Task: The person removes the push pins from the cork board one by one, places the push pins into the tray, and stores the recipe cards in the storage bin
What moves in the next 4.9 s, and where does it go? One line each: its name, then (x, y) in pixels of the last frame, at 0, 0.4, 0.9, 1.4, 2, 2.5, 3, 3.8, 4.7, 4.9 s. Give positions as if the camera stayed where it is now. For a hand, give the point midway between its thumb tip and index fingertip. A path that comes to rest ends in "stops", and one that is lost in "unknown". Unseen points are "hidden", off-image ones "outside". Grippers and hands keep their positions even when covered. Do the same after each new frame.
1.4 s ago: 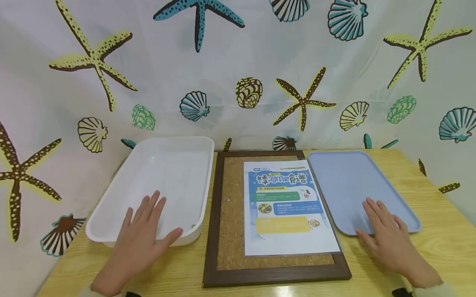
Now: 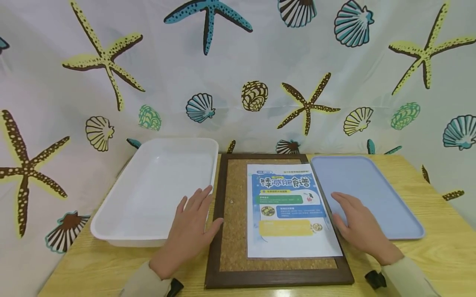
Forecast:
left hand: (208, 200) (219, 198) (231, 197) (235, 192) (243, 193) (244, 192) (247, 195) (247, 190) stops
right hand: (310, 198) (301, 198) (287, 194) (275, 187) (261, 185) (256, 183) (252, 183) (241, 176) (236, 172) (237, 172)

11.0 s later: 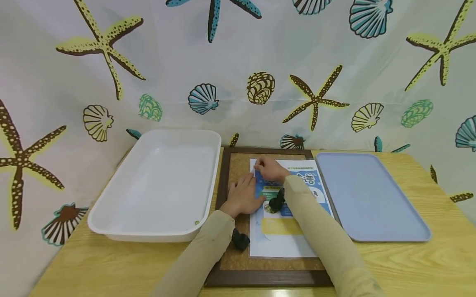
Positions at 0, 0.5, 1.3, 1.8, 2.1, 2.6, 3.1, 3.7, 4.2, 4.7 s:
small clear push pin: (255, 168) (261, 169) (269, 176) (288, 174) (295, 177) (315, 178) (330, 184) (344, 189) hidden hidden
right hand: (241, 166) (246, 167) (255, 173) (271, 172) (279, 174) (296, 175) (309, 182) (322, 185) (315, 182) (308, 178)

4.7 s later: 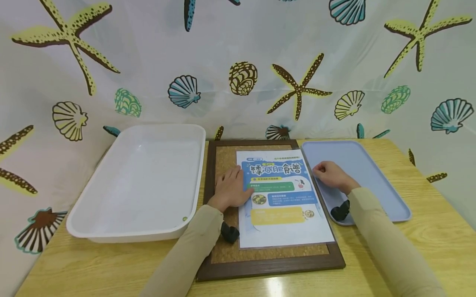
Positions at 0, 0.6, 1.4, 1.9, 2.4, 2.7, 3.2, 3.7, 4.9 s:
recipe card in clear sleeve: (280, 194) (280, 194) (280, 193) (281, 189) (281, 182) (281, 186) (280, 180) (257, 175) (160, 174)
right hand: (294, 169) (292, 168) (290, 175) (291, 168) (292, 165) (294, 169) (291, 165) (274, 161) (194, 159)

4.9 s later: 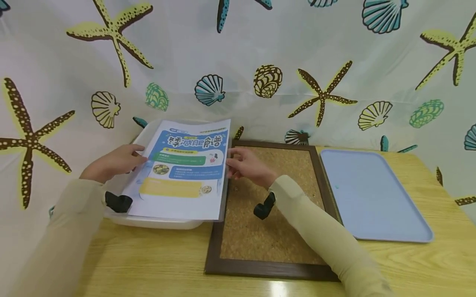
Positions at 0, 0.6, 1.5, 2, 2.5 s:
recipe card in clear sleeve: (181, 167) (167, 163) (168, 175) stops
left hand: (144, 153) (127, 149) (127, 148) (130, 155) (142, 159)
right hand: (214, 156) (200, 155) (211, 151) (212, 152) (231, 156)

